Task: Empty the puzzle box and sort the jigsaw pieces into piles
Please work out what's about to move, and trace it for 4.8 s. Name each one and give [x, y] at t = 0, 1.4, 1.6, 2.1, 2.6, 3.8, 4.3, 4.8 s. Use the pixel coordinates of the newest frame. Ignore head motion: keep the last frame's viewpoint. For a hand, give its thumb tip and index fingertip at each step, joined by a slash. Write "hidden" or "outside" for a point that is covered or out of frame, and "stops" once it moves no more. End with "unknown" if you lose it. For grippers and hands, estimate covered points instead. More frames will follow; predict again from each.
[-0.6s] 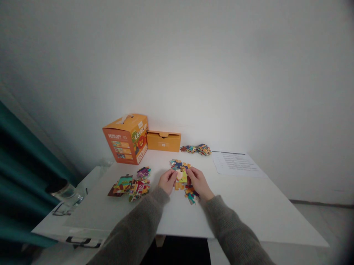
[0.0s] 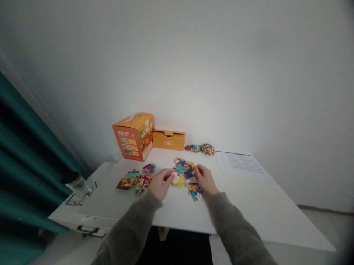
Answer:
yellow-green jigsaw piece: [178, 180] [146, 165] stops
mint-green jigsaw piece: hidden [181, 171] [179, 174] [178, 173] hidden [154, 165] hidden hidden
red jigsaw piece: hidden hidden hidden hidden hidden [175, 172] [177, 174] [168, 185]
left hand: [172, 174]/[175, 173] [178, 173]/[184, 165] [178, 173]/[180, 167] [179, 172]/[180, 171] [187, 172]/[194, 162] [157, 164]/[157, 163] [179, 178]/[178, 166] [174, 174]/[177, 169]

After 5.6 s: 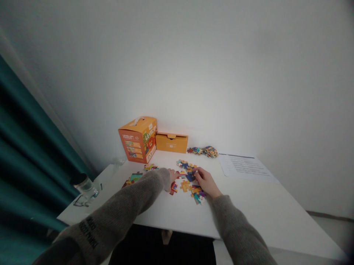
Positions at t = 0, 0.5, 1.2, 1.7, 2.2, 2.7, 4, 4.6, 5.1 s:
red jigsaw piece: [173, 187] [189, 174] [197, 167] [193, 150] [190, 155] stops
left hand: [170, 195]/[176, 180] [184, 178]/[187, 174] [184, 177]/[187, 168] [182, 179]/[182, 174] [180, 178]/[182, 175] [183, 175]/[183, 168] [184, 179]/[187, 179] [180, 176]/[183, 176] [179, 172]/[178, 167]
right hand: [196, 173]/[192, 172] [195, 172]/[192, 173] [201, 166]/[202, 171] [199, 150]/[199, 151] [198, 161]/[194, 160] [191, 162]/[189, 161] unknown

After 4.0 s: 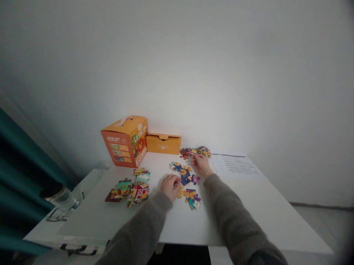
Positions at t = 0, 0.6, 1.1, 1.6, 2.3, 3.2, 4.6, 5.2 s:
teal and white jigsaw piece: [174, 166] [174, 166] [175, 169] [170, 173] [184, 171] [149, 170] [145, 173] [145, 173]
left hand: [177, 183]/[181, 182] [174, 179]/[176, 179] [172, 175]/[172, 170] unknown

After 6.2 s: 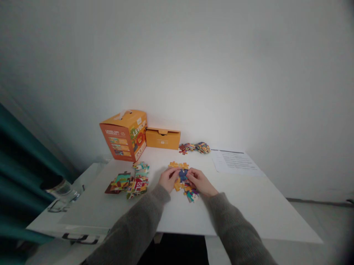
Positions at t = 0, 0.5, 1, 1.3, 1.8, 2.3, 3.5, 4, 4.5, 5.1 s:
dark blue jigsaw piece: [184, 175] [186, 170] [191, 159] [191, 147] hidden hidden hidden hidden hidden hidden
green and yellow jigsaw piece: hidden hidden [184, 166] [184, 166] [184, 166] [175, 166] [178, 173] [172, 177] [137, 164] [136, 167]
left hand: [179, 170]/[181, 169] [183, 172]/[180, 170] [178, 172]/[179, 170] [177, 173]/[180, 173] [173, 170]/[174, 168] [170, 167]/[170, 167] [177, 167]/[175, 170] [176, 175]/[177, 176] [139, 162]/[136, 165] [181, 174]/[184, 168]
right hand: [187, 173]/[189, 178] [190, 170]/[191, 174] [193, 160]/[194, 163] [193, 148]/[194, 150] [191, 166]/[188, 164] [175, 169]/[175, 165] [181, 168]/[181, 176] [189, 165]/[188, 167] stops

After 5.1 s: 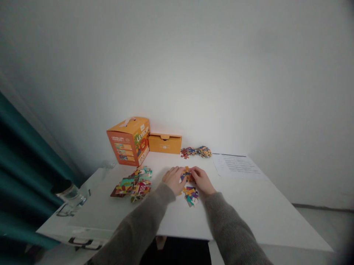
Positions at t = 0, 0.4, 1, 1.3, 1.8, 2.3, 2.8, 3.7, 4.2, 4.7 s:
turquoise jigsaw piece with orange back: [177, 170] [177, 170] [177, 174] [183, 170] [187, 173] [189, 167] [195, 155] stops
left hand: [183, 178]/[185, 172] [179, 180]/[180, 172] [175, 179]/[178, 171] [182, 173]/[179, 166] [182, 170]/[179, 175] [180, 171]/[179, 172] [180, 176]/[182, 176] stops
right hand: [191, 171]/[189, 173] [190, 171]/[188, 174] [191, 172]/[188, 174] [191, 172]/[187, 169] [193, 167]/[189, 176] [194, 166]/[194, 172] [197, 155]/[197, 154] [201, 166]/[198, 165] [197, 175]/[196, 173] [191, 181]/[193, 174]

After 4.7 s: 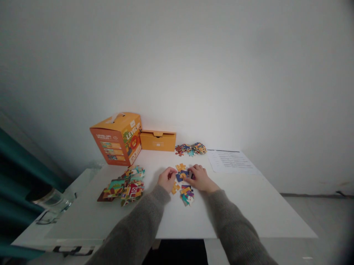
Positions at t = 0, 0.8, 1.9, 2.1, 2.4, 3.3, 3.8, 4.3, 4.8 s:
blue and orange jigsaw piece: [184, 175] [181, 173] [182, 167] [182, 167] [182, 167] [146, 164] [129, 172] stops
pink-purple jigsaw piece: [191, 176] hidden [189, 177] [189, 177] [189, 177] [186, 173] [185, 173] [186, 173] [181, 175]
left hand: [175, 174]/[177, 174] [177, 168]/[177, 168] [178, 171]/[177, 164] [180, 172]/[178, 166] [178, 170]/[177, 166] [145, 167]/[142, 164] [132, 170]/[128, 169] [175, 194]/[176, 183] [179, 174]/[178, 177]
right hand: [186, 179]/[188, 171] [182, 172]/[183, 177] [188, 167]/[188, 173] [188, 167]/[188, 173] [188, 167]/[188, 172] [187, 169]/[185, 172] [189, 170]/[186, 171] [189, 170]/[185, 171] [184, 175]/[182, 176]

